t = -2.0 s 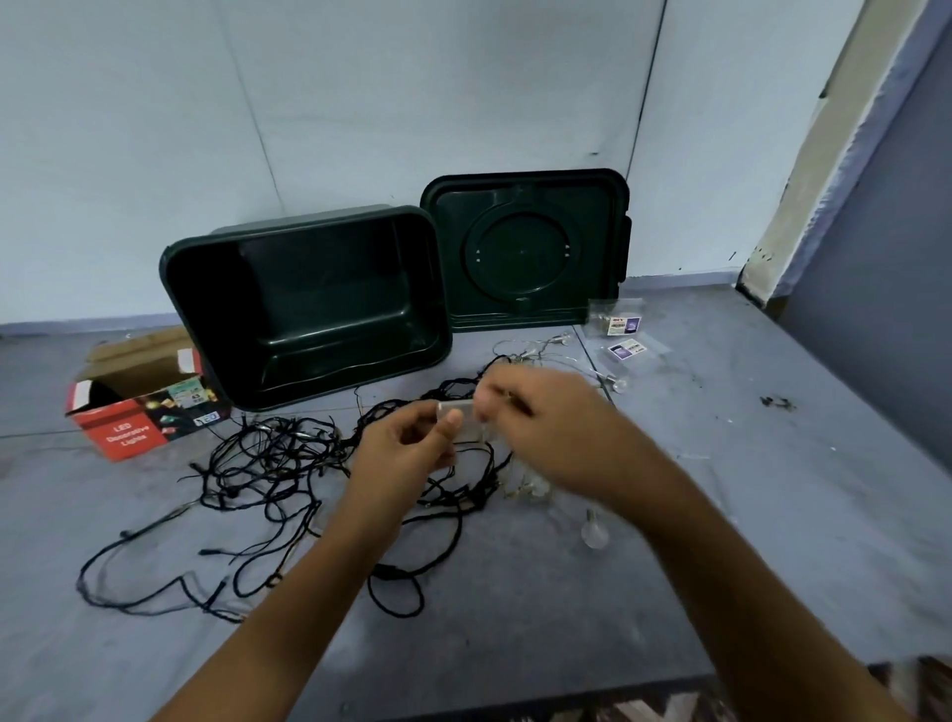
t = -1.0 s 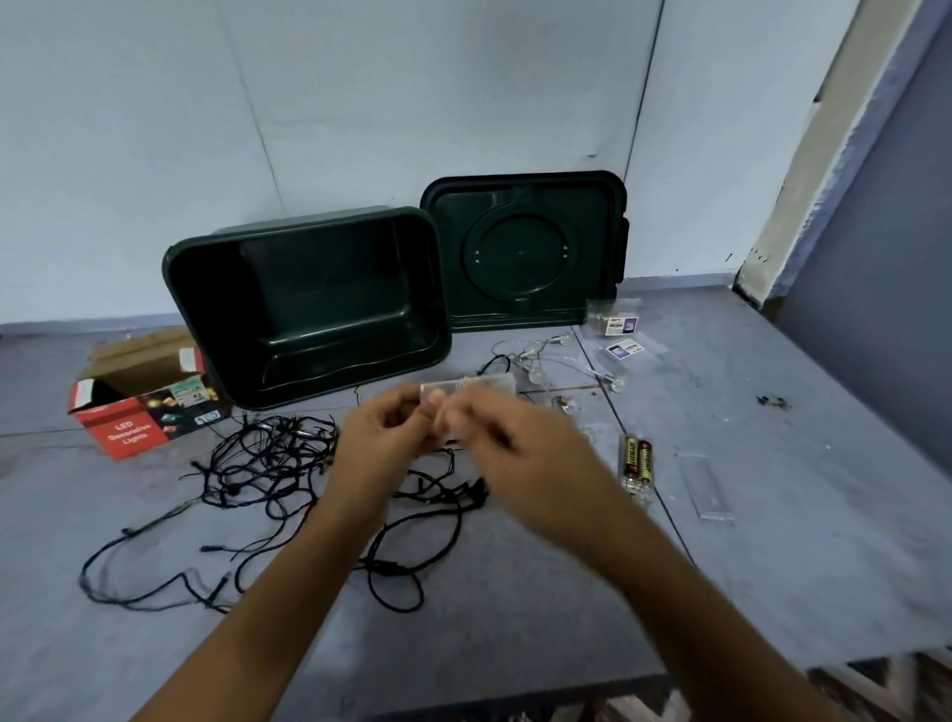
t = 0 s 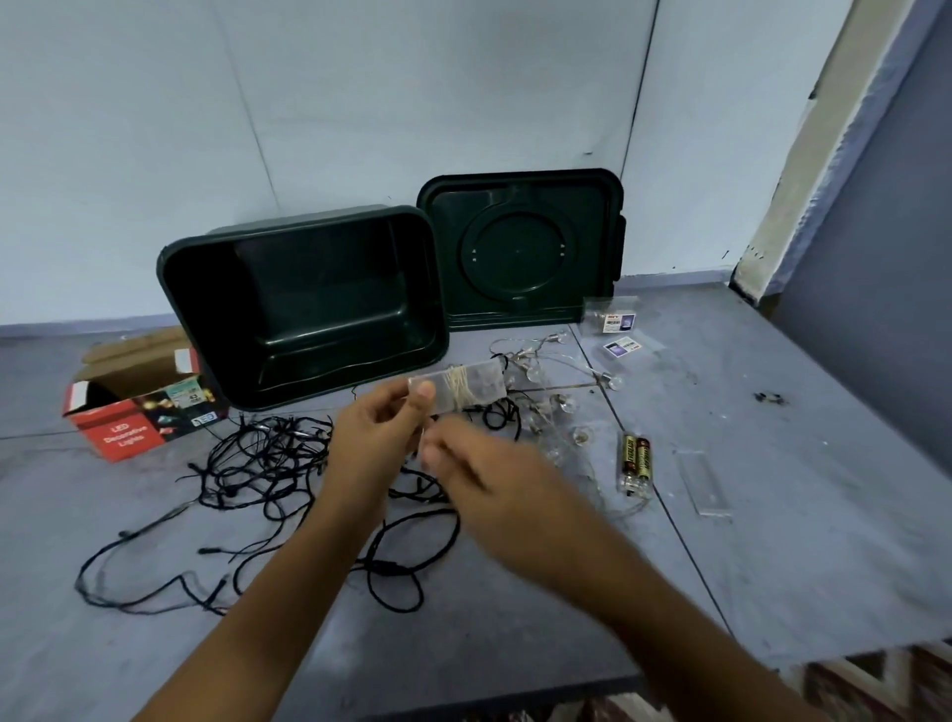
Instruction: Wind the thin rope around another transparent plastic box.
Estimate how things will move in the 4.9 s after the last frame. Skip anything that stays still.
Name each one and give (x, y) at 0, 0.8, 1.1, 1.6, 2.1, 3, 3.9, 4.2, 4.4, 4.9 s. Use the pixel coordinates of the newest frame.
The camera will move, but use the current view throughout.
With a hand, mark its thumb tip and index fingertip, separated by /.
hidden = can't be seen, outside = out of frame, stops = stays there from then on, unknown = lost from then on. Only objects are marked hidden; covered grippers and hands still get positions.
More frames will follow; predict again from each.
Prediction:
small transparent plastic box: (458, 387) (455, 390) (468, 420) (465, 397) (459, 402) (462, 382) (449, 380) (474, 400) (476, 397) (446, 373)
thin pale rope: (458, 387) (456, 390) (475, 421) (465, 397) (467, 400) (461, 376) (447, 378) (473, 399) (477, 399) (444, 371)
left hand: (429, 384)/(440, 385) (425, 385)/(436, 390) (448, 409)/(457, 410) (433, 390)/(446, 393) (444, 391)/(452, 392) (433, 376)/(441, 377) (419, 372)/(428, 373) (444, 392)/(452, 388) (444, 388)/(455, 383) (416, 367)/(425, 368)
right hand: (421, 440)/(422, 466) (434, 489)/(428, 521) (469, 356)/(471, 381) (479, 423)/(470, 451) (469, 344)/(470, 365) (425, 456)/(434, 474) (422, 489)/(441, 524) (468, 324)/(473, 350) (484, 366)/(481, 380) (423, 493)/(426, 509)

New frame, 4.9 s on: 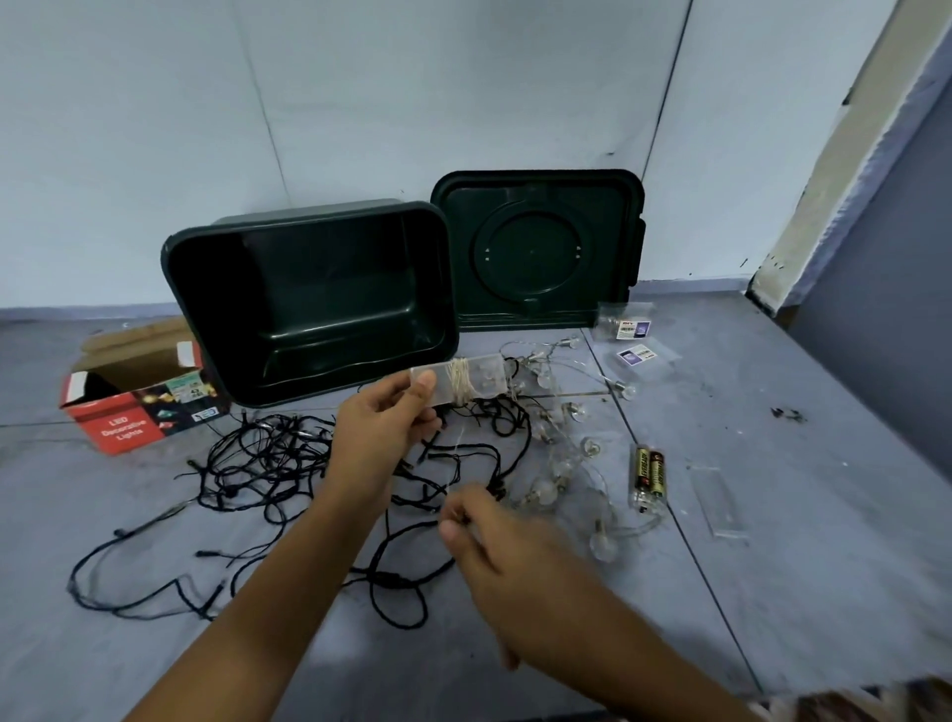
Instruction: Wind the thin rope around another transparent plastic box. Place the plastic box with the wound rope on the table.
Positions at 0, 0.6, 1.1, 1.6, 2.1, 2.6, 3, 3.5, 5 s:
small transparent plastic box: (460, 380) (473, 382) (459, 376) (485, 386) (461, 371) (484, 386) (458, 384) (495, 425) (697, 391)
thin pale rope: (461, 381) (474, 384) (460, 376) (482, 388) (464, 374) (484, 387) (458, 385) (494, 424) (694, 387)
left hand: (429, 373)/(437, 373) (440, 377)/(454, 374) (430, 370)/(441, 371) (448, 383)/(462, 379) (432, 367)/(443, 375) (450, 383)/(462, 376) (427, 378)/(434, 377) (464, 413)/(479, 403) (650, 348)/(626, 347)
right hand: (436, 511)/(437, 527) (484, 390)/(477, 394) (426, 439)/(428, 455) (478, 366)/(482, 373) (452, 423)/(436, 444) (491, 393)/(493, 397) (467, 457)/(455, 445) (482, 390)/(480, 397) (695, 372)/(692, 391)

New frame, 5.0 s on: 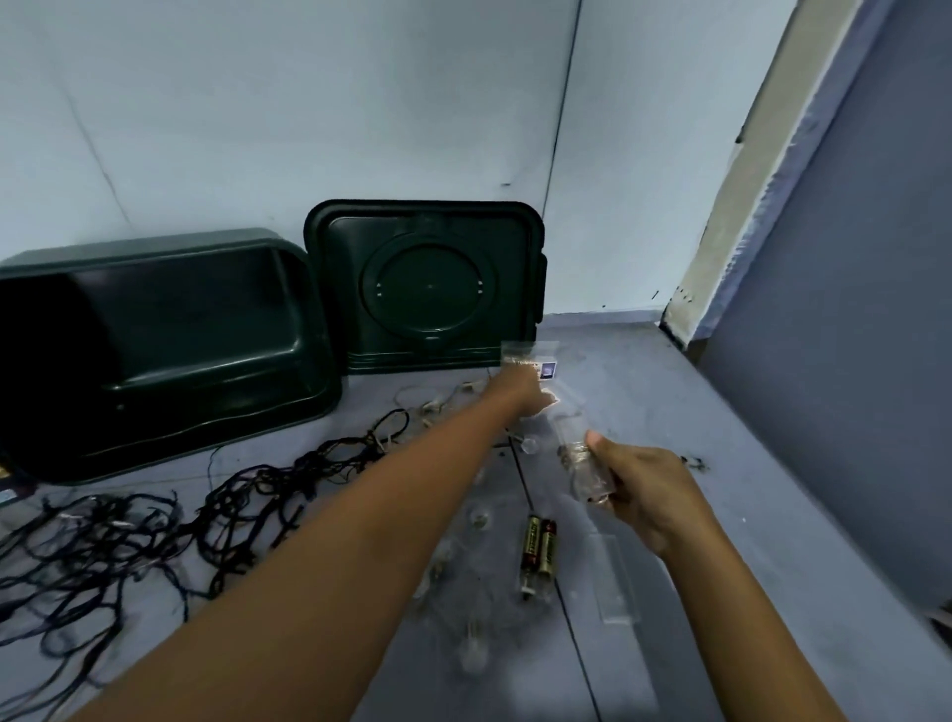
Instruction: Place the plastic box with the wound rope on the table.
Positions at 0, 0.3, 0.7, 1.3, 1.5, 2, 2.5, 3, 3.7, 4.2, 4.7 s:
small transparent plastic box: (582, 457) (593, 462) (599, 444) (433, 523) (412, 526) (410, 523) (405, 518) (395, 528) (346, 515) (350, 566) (318, 626)
thin pale rope: (579, 453) (587, 459) (593, 432) (439, 504) (421, 510) (419, 505) (416, 497) (408, 509) hidden hidden hidden
small clear labeled zip bag: (550, 397) (556, 403) (522, 423) (365, 526) (355, 533) (359, 539) (352, 535) (345, 533) (333, 517) (352, 570) (322, 628)
left hand: (552, 394)/(530, 391) (559, 408)/(544, 405) (536, 408)/(532, 410) (388, 502)/(395, 489) (382, 507)/(382, 490) (393, 513)/(381, 492) (383, 515)/(374, 495) (376, 508)/(367, 487) (364, 504)/(364, 476) (374, 552)/(397, 548) (349, 606)/(363, 649)
right hand: (580, 435)/(576, 459) (593, 440)/(586, 463) (605, 417)/(597, 438) (449, 479)/(440, 504) (430, 487)/(427, 494) (432, 475)/(428, 486) (427, 468)/(419, 491) (420, 481)/(414, 504) (390, 505)/(383, 477) (393, 541)/(393, 508) (380, 595)/(375, 566)

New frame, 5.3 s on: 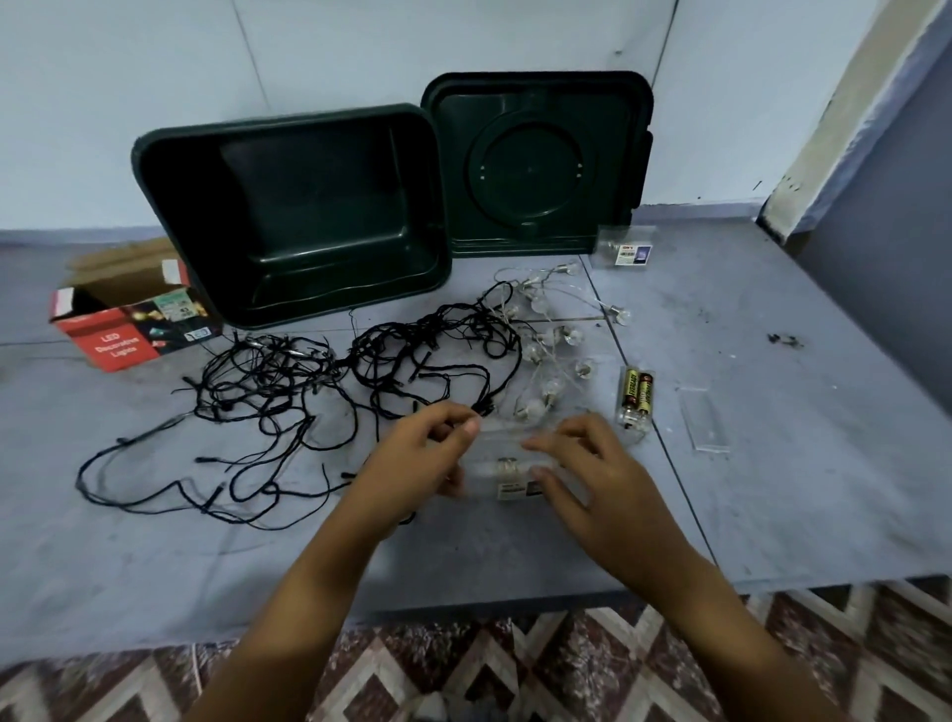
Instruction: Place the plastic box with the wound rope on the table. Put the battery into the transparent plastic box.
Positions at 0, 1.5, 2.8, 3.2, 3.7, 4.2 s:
small transparent plastic box: (506, 475) (645, 261) (635, 269) stops
small clear labeled zip bag: (507, 467) (645, 256) (638, 265) stops
clear battery box with batteries: (635, 399) (635, 399) (648, 356) (548, 308) (484, 335) (500, 343)
clear battery box cover: (704, 420) (704, 420) (713, 390) (600, 316) (498, 346) (506, 343)
left hand: (474, 420)/(486, 419) (623, 239)/(612, 239) (659, 359)/(630, 341) (574, 288)/(572, 296) (460, 305)/(511, 313) (492, 312)/(526, 311)
right hand: (533, 464)/(523, 440) (666, 246)/(663, 243) (694, 388)/(716, 364) (579, 329)/(594, 299) (480, 380)/(495, 335) (490, 368)/(507, 328)

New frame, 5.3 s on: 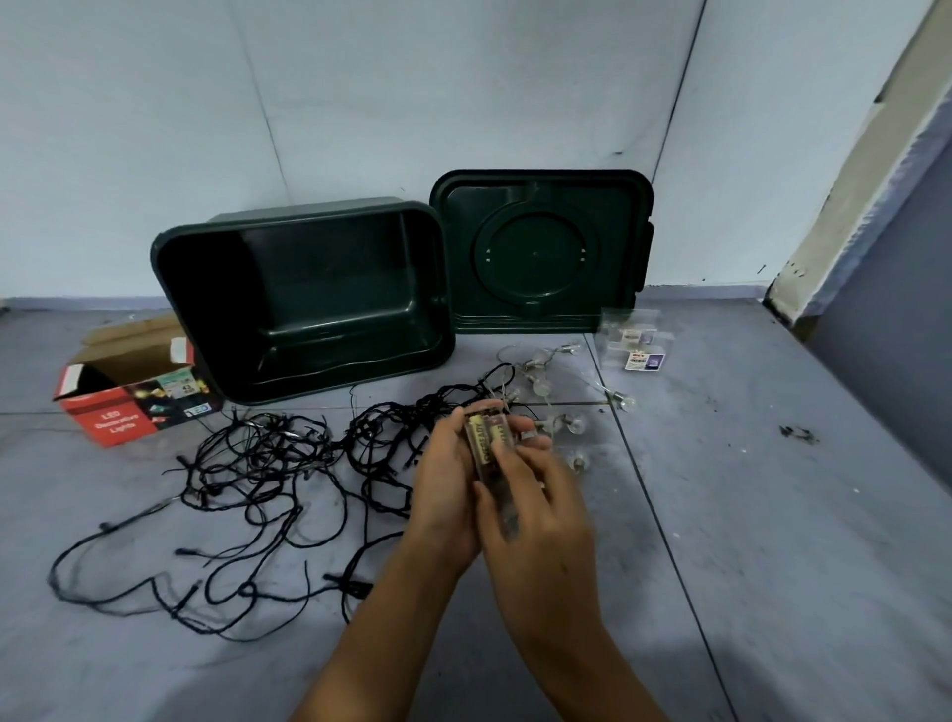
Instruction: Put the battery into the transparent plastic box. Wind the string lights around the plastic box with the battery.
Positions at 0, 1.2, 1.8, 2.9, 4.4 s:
clear battery box with batteries: (491, 447) (497, 436) (457, 349) (451, 404) (431, 332)
clear battery box cover: (495, 450) (498, 432) (457, 348) (450, 404) (430, 331)
clear globe string lights: (553, 409) (553, 409) (543, 422) (561, 528) (511, 449)
left hand: (466, 405)/(512, 406) (504, 411)/(512, 437) (445, 346)/(454, 345) (461, 404)/(464, 402) (404, 321)/(430, 314)
right hand: (478, 489)/(498, 436) (516, 443)/(503, 462) (457, 461)/(443, 470) (455, 385)/(481, 421) (494, 423)/(467, 480)

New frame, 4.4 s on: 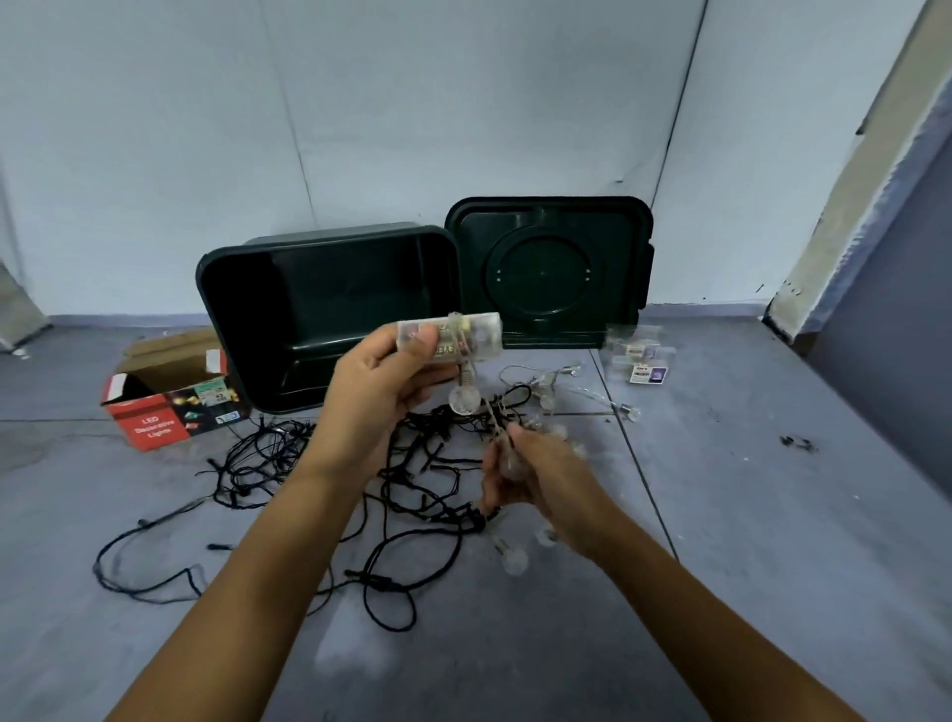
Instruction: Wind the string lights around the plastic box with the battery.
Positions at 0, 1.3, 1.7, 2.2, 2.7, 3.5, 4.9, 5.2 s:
clear battery box with batteries: (451, 338) (468, 385) (497, 390) (465, 364) (497, 373) (521, 404) (446, 331) (508, 391)
clear battery box cover: (451, 336) hidden (497, 390) (465, 362) (497, 373) (521, 404) (446, 331) (508, 391)
clear globe string lights: (522, 447) (559, 445) (525, 465) (536, 453) (525, 445) (536, 475) (479, 416) (530, 442)
left hand: (429, 326)/(450, 321) (473, 382)/(475, 379) (480, 380)/(493, 377) (461, 360)/(469, 357) (474, 366)/(495, 361) (505, 393)/(515, 388) (436, 332)/(445, 318) (495, 385)/(502, 369)
right hand: (507, 423)/(482, 475) (466, 353)/(478, 370) (487, 361)/(474, 391) (476, 369)/(498, 406) (504, 335)/(466, 361) (485, 320)/(524, 346) (478, 436)/(474, 477) (460, 306)/(514, 346)

